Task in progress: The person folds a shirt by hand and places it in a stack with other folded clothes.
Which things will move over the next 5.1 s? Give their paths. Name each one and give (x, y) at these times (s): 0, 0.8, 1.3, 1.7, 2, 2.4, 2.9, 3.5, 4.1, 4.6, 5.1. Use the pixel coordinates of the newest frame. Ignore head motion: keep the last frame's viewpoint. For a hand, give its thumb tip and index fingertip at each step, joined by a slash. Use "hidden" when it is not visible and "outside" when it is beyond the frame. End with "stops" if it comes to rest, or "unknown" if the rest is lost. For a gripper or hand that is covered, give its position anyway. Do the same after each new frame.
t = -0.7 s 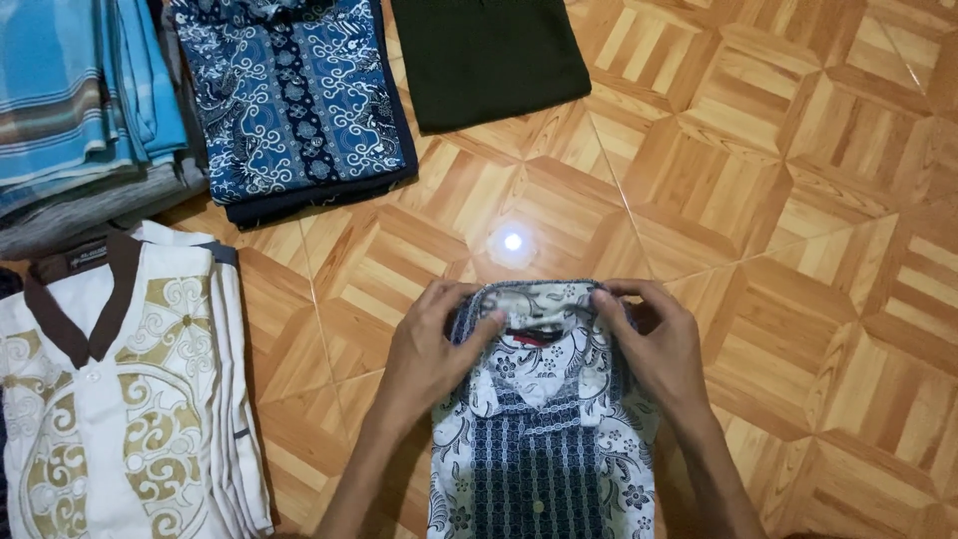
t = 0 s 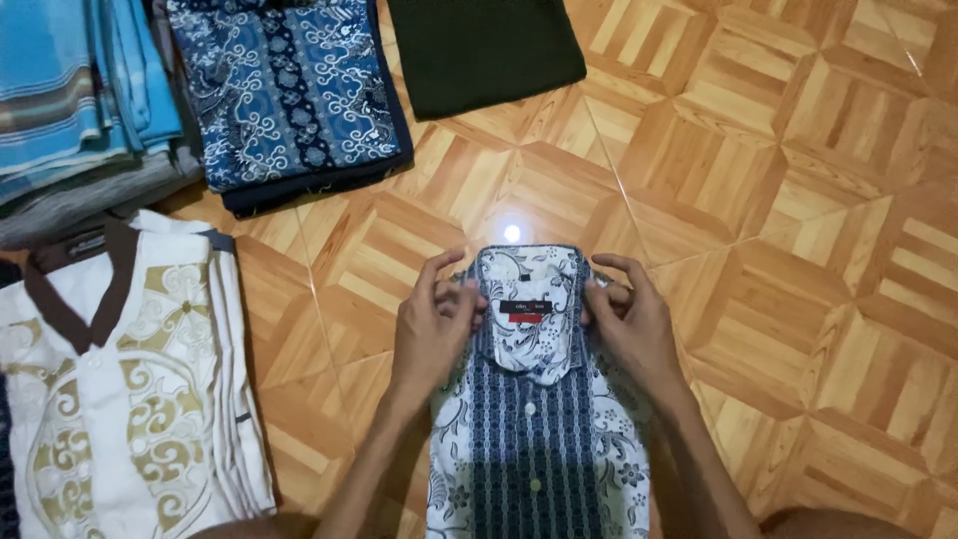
white and navy floral batik shirt: (536, 431) (546, 339) (552, 334) (554, 326) (550, 327) (551, 331) (546, 343) (546, 341) (550, 353) (550, 388) (547, 395)
left hand: (471, 288)/(463, 257) (466, 309)/(465, 322) (475, 319)/(477, 336) (500, 407)/(469, 420) (500, 393)/(463, 419) (471, 329)/(455, 354) (484, 313)/(462, 270) (520, 323)/(497, 270) (450, 277)/(442, 259) (468, 255)/(464, 262) (454, 258)/(455, 254)
right hand: (588, 288)/(590, 261) (637, 330)/(627, 337) (631, 324)/(629, 346) (623, 360)/(654, 387) (620, 356)/(647, 392) (632, 348)/(642, 383) (541, 383)/(571, 313) (541, 364)/(588, 306) (594, 345)/(617, 311) (646, 267)/(655, 264) (653, 263)/(663, 251)

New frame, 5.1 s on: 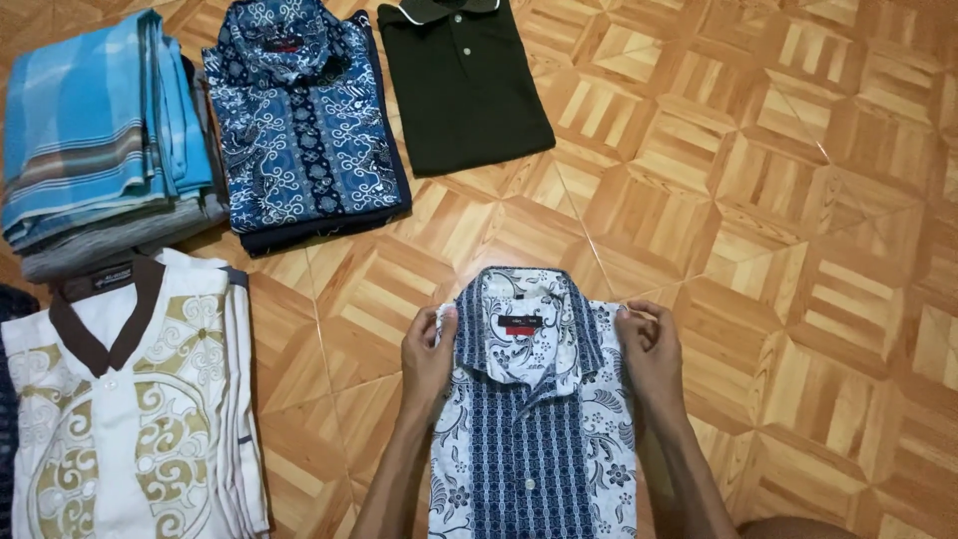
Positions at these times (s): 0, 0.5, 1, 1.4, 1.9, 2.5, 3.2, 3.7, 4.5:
left hand: (450, 314)/(450, 310) (472, 325)/(456, 329) (450, 313)/(453, 311) (446, 308)/(454, 309) (433, 305)/(439, 308) (445, 312)/(441, 309) (451, 313)/(447, 304) (444, 312)/(445, 308) (444, 303)/(432, 292)
right hand: (619, 318)/(627, 308) (621, 315)/(623, 305) (578, 331)/(591, 329) (626, 317)/(635, 313) (644, 309)/(637, 308) (626, 316)/(626, 311) (618, 317)/(625, 316) (628, 321)/(623, 321) (621, 303)/(622, 297)

